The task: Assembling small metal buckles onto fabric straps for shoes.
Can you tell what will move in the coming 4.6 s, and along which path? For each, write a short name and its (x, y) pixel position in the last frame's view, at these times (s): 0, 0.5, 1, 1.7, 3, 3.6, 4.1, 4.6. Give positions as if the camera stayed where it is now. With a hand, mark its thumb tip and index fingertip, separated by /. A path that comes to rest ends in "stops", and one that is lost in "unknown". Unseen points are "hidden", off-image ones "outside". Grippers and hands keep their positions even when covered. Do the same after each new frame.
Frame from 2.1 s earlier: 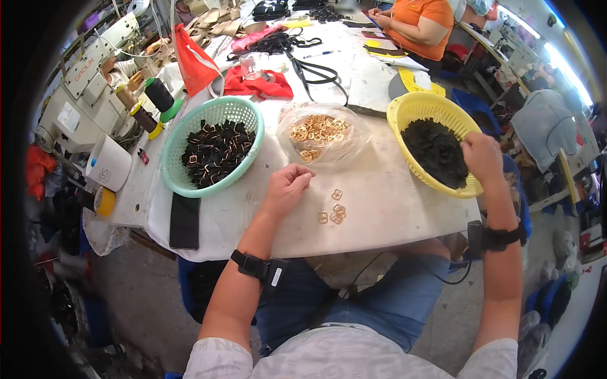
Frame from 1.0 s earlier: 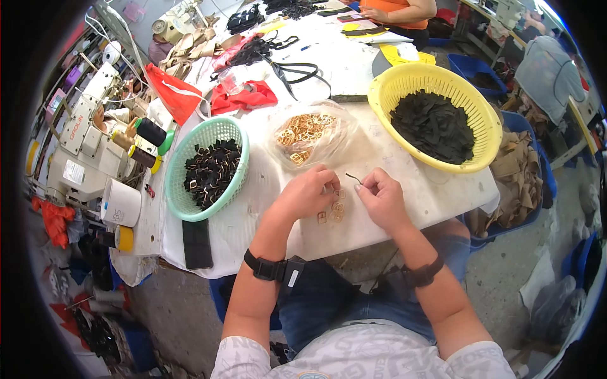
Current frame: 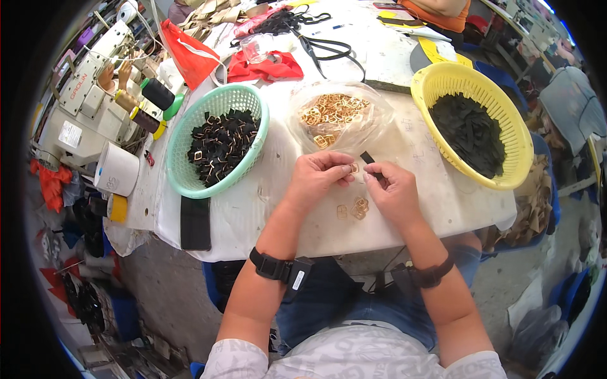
short black fabric strap: (373, 167) (368, 167) (364, 173) (367, 172) (364, 177) (377, 171) (369, 184) (363, 177)
small gold metal buckle: (354, 169) (357, 177) (354, 185) (361, 182) (352, 177) (351, 176) (353, 177) (360, 177)
left hand: (347, 166)/(352, 161) (350, 179)/(351, 172) (349, 177)/(350, 172) (353, 184)/(355, 177) (347, 173)/(347, 173) (347, 177)/(347, 178) (350, 178)/(348, 179) (353, 179)/(354, 177)
right hand: (371, 176)/(369, 169) (367, 185)/(364, 173) (366, 189)/(364, 184) (371, 180)/(370, 182) (363, 186)/(361, 183) (372, 176)/(370, 172) (368, 183)/(373, 185) (369, 181)/(372, 184)

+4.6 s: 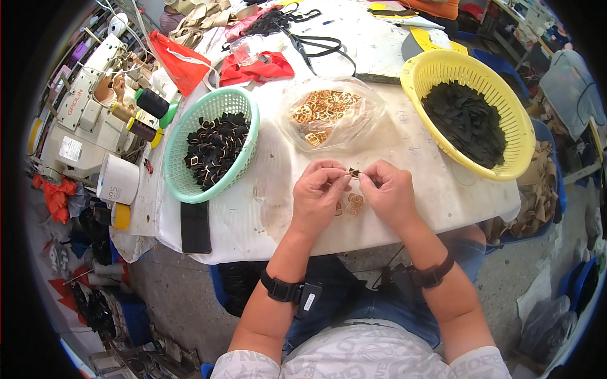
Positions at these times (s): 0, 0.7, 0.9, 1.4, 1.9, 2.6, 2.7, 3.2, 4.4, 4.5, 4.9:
short black fabric strap: (357, 173) (360, 182) (359, 181) (360, 183) (350, 178) (348, 176) (347, 175) (344, 173) (359, 176) stops
small gold metal buckle: (354, 173) (349, 176) (346, 177) (349, 179) (341, 178) (339, 174) (339, 173) (335, 170) (347, 172) stops
left hand: (346, 176)/(347, 174) (343, 176)/(344, 175) (338, 171)/(341, 168) (345, 181)/(342, 177) (338, 175)/(335, 173) (335, 168)/(332, 170) (333, 167)/(331, 169) (333, 163)/(333, 163) (337, 169)/(345, 164) (337, 171)/(346, 167) (337, 172)/(343, 176)
right hand: (364, 177)/(366, 180) (355, 184)/(354, 169) (355, 186)/(354, 173) (354, 189)/(351, 176) (361, 177)/(361, 181) (357, 179)/(353, 184) (356, 177)/(354, 183) (357, 176)/(354, 181) (353, 180)/(355, 168) stops

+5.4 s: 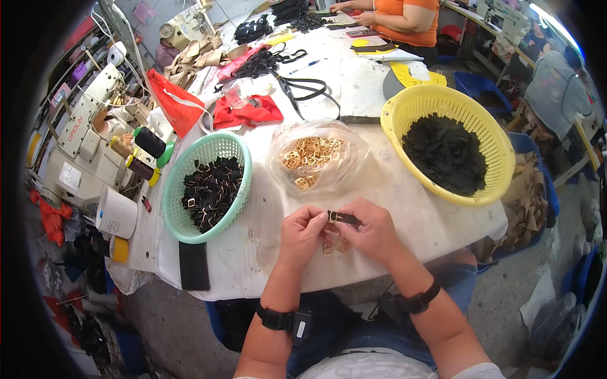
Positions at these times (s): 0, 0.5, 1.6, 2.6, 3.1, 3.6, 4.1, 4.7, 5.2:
right hand: (341, 224)/(341, 212) (340, 226)/(339, 214) (361, 200)/(353, 197) (348, 216)/(343, 215) (348, 217)/(344, 214) (353, 207)/(346, 208) (345, 216)/(342, 215) (348, 211)/(347, 214) (350, 214)/(348, 215)

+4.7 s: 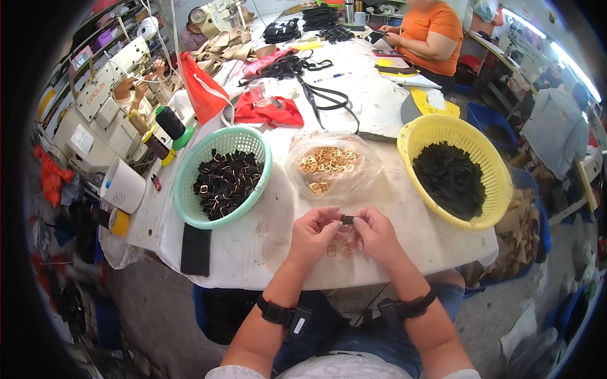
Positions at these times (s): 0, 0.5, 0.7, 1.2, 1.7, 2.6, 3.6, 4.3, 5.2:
left hand: (338, 221)/(339, 213) (341, 223)/(339, 222) (341, 226)/(339, 226) (341, 226)/(338, 224) (340, 226)/(338, 226) (340, 227)/(342, 225) (343, 227)/(344, 225) (343, 233)/(344, 233) (337, 229)/(338, 232)
right hand: (355, 219)/(353, 222) (356, 222)/(354, 224) (356, 226)/(355, 226) (357, 227)/(356, 224) (355, 226)/(353, 224) (351, 225)/(352, 224) (352, 228)/(356, 223) (343, 235)/(347, 231) (346, 237)/(347, 222)

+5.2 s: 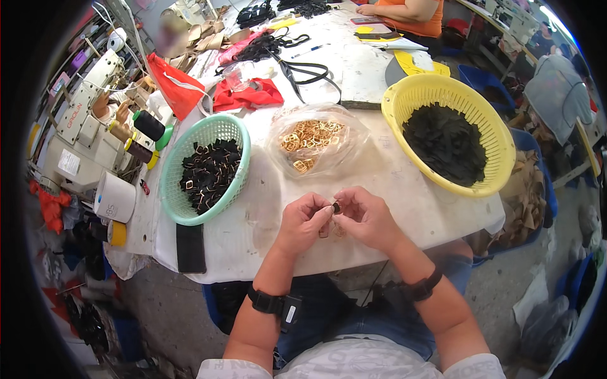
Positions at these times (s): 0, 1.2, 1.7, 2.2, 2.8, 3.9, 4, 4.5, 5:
right hand: (339, 216)/(338, 198) (338, 212)/(337, 208) (340, 209)/(338, 207) (349, 205)/(347, 200) (342, 210)/(342, 202) (343, 211)/(344, 206) (343, 212)/(344, 207) (340, 211)/(341, 202) (334, 217)/(337, 205)

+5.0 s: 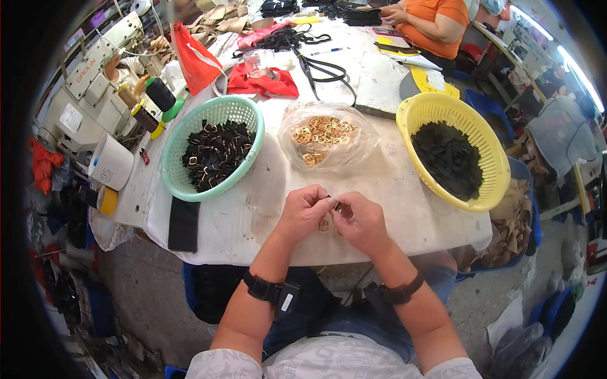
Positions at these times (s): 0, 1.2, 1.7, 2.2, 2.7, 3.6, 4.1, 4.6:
left hand: (332, 199)/(329, 205) (326, 195)/(329, 195) (332, 200)/(330, 200) (330, 199)/(328, 201) (327, 198)/(328, 199) (322, 193)/(318, 194) (330, 195)/(326, 190) (332, 201)/(333, 202)

